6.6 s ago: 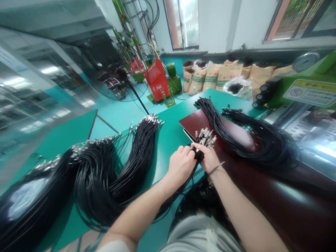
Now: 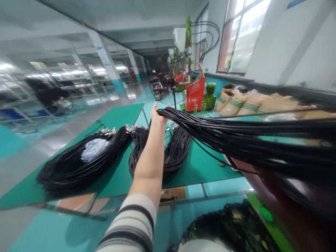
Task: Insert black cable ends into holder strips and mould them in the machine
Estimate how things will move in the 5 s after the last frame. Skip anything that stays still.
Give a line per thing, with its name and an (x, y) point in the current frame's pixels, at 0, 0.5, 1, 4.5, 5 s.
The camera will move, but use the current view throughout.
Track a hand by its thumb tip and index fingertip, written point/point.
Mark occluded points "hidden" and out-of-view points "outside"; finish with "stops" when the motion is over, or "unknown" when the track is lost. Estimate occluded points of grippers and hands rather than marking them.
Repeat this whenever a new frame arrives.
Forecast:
large bundle of black cables with metal tips: (262, 143) (297, 236) (310, 231) (299, 221) outside
left hand: (155, 105)/(163, 107) (219, 106)/(221, 105) (239, 136)/(236, 133) unknown

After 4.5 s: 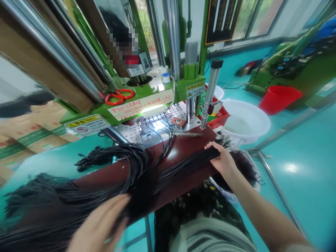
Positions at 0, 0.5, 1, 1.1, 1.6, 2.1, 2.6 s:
large bundle of black cables with metal tips: (134, 200) (159, 187) (145, 189) (139, 196) (128, 204) (129, 201) (135, 194)
right hand: (212, 143)/(214, 142) (222, 140)/(219, 140) (209, 146)/(203, 140) (204, 152)/(197, 142) (217, 138)/(211, 141) (201, 162)/(196, 157) (206, 158)/(197, 151)

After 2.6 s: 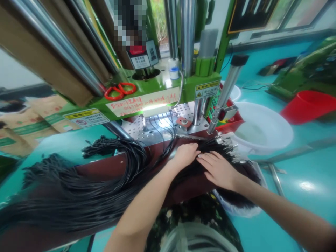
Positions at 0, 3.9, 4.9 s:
large bundle of black cables with metal tips: (123, 200) (97, 220) (97, 220)
small bunch of black cables with moulded ends: (167, 150) (175, 154) (99, 150)
left hand: (200, 154)/(197, 153) (172, 132)/(173, 138) (76, 137)/(86, 138)
right hand: (208, 170)/(199, 160) (177, 107)/(177, 112) unknown

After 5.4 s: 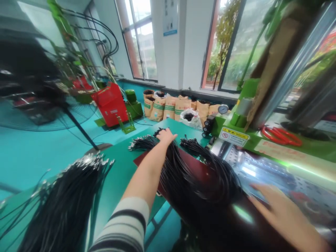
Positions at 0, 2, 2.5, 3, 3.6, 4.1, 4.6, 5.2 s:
large bundle of black cables with metal tips: (202, 220) (202, 220) (202, 220) (202, 220) (202, 220) (202, 220) (202, 220) (200, 207)

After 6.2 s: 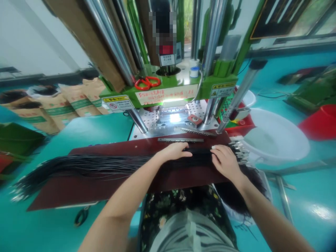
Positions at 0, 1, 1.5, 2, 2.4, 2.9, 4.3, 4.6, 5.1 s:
small bunch of black cables with metal tips: hidden (184, 147) (193, 190) (203, 209) (212, 172) (227, 163) (178, 189) (169, 195) (169, 198)
left hand: (192, 155)/(189, 151) (184, 149)/(181, 148) (186, 192)/(185, 197) (218, 189)/(217, 189) (226, 161)/(225, 164) (238, 158)/(233, 166) (183, 153)/(185, 159) (171, 151)/(175, 158) (182, 158)/(180, 163)
right hand: (214, 155)/(210, 152) (209, 153)/(200, 138) (249, 159)/(247, 158) (207, 176)/(195, 165) (229, 145)/(217, 144) (256, 142)/(243, 139) (191, 139)/(187, 140) (199, 142)/(193, 140) (190, 159)/(189, 158)

